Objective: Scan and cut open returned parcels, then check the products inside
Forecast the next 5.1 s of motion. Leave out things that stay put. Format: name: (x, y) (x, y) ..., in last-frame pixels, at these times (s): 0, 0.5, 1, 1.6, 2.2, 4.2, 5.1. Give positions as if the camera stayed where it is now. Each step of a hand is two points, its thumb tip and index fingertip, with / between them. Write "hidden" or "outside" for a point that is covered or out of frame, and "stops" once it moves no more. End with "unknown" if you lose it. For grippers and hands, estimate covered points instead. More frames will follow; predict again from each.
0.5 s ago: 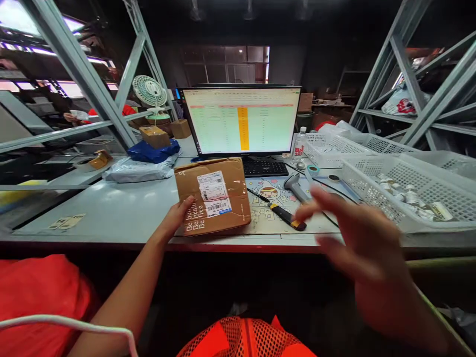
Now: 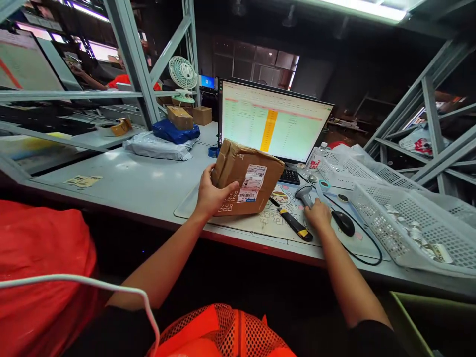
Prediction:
brown cardboard parcel: (247, 180) (239, 180) (241, 179) (239, 180) (219, 187) (216, 189) (223, 189)
gray barcode scanner: (307, 198) (302, 191) (292, 218) (294, 207) (306, 204) (313, 211) (313, 211)
left hand: (236, 184)/(216, 164) (229, 183)/(209, 168) (231, 184)/(210, 167) (227, 184)/(208, 168) (195, 179)/(192, 175) (172, 356)/(211, 339) (231, 214)/(227, 184)
right hand: (308, 208)/(316, 203) (300, 202)/(304, 204) (300, 237)/(299, 234) (296, 221)/(298, 219) (306, 208)/(312, 202) (275, 194)/(281, 178) (275, 193)/(281, 181)

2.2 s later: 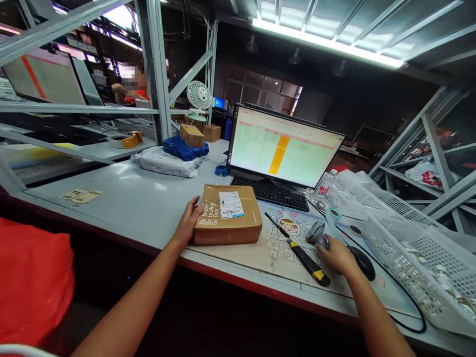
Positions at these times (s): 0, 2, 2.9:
brown cardboard parcel: (228, 213) (241, 235) (234, 217)
gray barcode scanner: (320, 238) (333, 251) (333, 251)
right hand: (319, 242)/(325, 234) (283, 221)/(290, 203) (284, 221)/(290, 207)

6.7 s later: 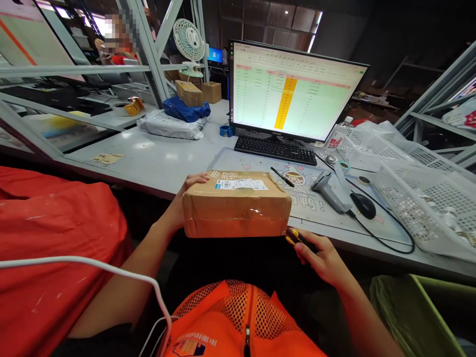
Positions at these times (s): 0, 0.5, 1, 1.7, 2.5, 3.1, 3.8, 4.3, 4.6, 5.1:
brown cardboard parcel: hidden (221, 172) (233, 174) (233, 173) (234, 157) (228, 165) (233, 201) (242, 195) (243, 191) (245, 189)
black and yellow utility knife: (299, 239) (306, 205) (279, 179) (273, 169) (262, 151) (308, 161) (291, 193) (299, 194) stops
right hand: (294, 244)/(286, 231) (303, 203)/(303, 185) (281, 184)/(276, 163) (283, 196)/(276, 172) (275, 159)/(253, 145) (312, 169)/(299, 163) (283, 196)/(278, 194) (298, 195)/(298, 186) (294, 194)/(297, 188) (294, 194)/(296, 190)

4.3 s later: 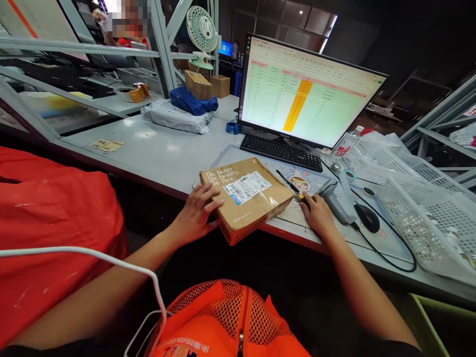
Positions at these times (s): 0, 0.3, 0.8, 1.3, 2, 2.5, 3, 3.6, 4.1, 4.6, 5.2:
brown cardboard parcel: (247, 197) (251, 195) (251, 193) (249, 192) (246, 180) (240, 177) (239, 173) (242, 174) (242, 174) (246, 171) (253, 163)
black and yellow utility knife: (303, 200) (304, 202) (303, 200) (304, 201) (324, 208) stops
left hand: (218, 216)/(223, 201) (243, 229)/(253, 184) (259, 222)/(263, 191) (265, 202)/(270, 193) (273, 181)/(259, 177) (266, 159)/(257, 158) (269, 157)/(256, 158) (265, 160)/(263, 161) (265, 159)/(261, 162) (261, 153)/(254, 157) (242, 119)/(230, 143)
right hand: (302, 202)/(303, 192) (299, 201)/(301, 194) (299, 200)/(300, 196) (301, 201)/(301, 196) (300, 176)/(297, 170) (264, 149)/(257, 147) (266, 154)/(257, 146) (265, 154)/(261, 158) (263, 157)/(267, 163) (265, 151)/(262, 153) (261, 138)/(270, 109)

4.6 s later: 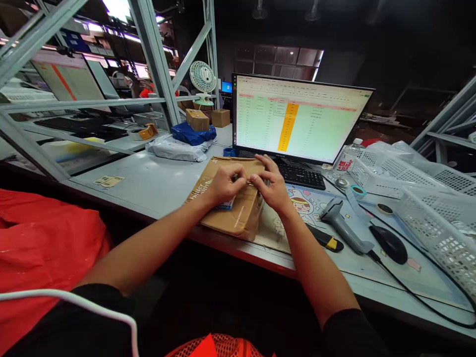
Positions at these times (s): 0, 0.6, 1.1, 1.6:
brown cardboard parcel: (232, 198) (234, 191) (223, 186) (226, 186)
left hand: (247, 178)/(240, 183) (217, 148)/(209, 172) (226, 152)/(223, 163) (217, 154)/(220, 163)
right hand: (249, 176)/(249, 178) (239, 165)/(248, 134) unknown

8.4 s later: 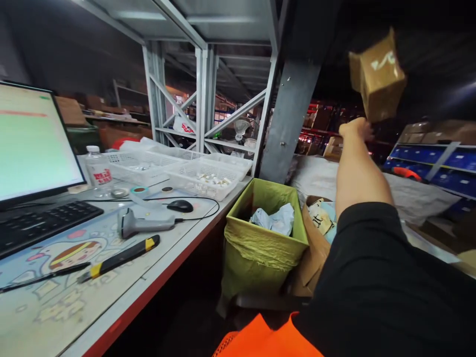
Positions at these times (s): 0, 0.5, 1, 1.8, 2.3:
gray barcode scanner: (143, 221) (143, 221) (143, 221) (126, 232) (117, 234)

